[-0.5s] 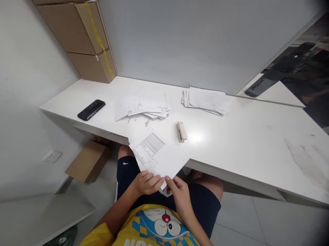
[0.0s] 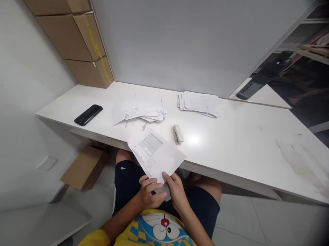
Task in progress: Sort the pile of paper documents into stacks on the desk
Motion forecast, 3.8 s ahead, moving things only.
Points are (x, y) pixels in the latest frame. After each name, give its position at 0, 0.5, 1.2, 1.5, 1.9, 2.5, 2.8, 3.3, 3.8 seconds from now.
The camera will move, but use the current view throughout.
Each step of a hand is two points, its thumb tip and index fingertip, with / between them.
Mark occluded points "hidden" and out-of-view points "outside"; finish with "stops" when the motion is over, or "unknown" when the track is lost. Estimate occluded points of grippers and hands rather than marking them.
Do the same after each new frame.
printed paper sheets with table diagram: (157, 154) (157, 143) (171, 147) (173, 154) (196, 160) (199, 156) (199, 151) (204, 150) (203, 105)
left hand: (162, 190)/(165, 194) (136, 139)/(125, 131) (149, 143)/(144, 141) (144, 149)/(144, 146) (173, 152)/(179, 144) (182, 142)/(184, 130) (184, 141)/(187, 130) (183, 142)/(185, 131) (181, 141)/(180, 124)
right hand: (164, 172)/(160, 171) (177, 155)/(173, 154) (187, 153)/(185, 151) (193, 163)/(192, 159) (217, 158)/(215, 152) (220, 155)/(218, 150) (220, 154)/(219, 150) (227, 153)/(227, 150) (219, 108)/(228, 104)

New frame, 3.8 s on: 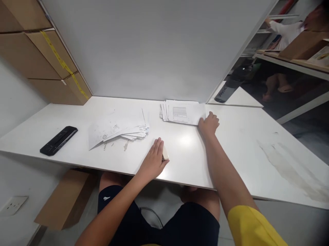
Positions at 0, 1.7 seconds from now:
left hand: (169, 160)/(165, 141) (146, 165)/(144, 150)
right hand: (203, 116)/(210, 111) (152, 173)/(151, 151)

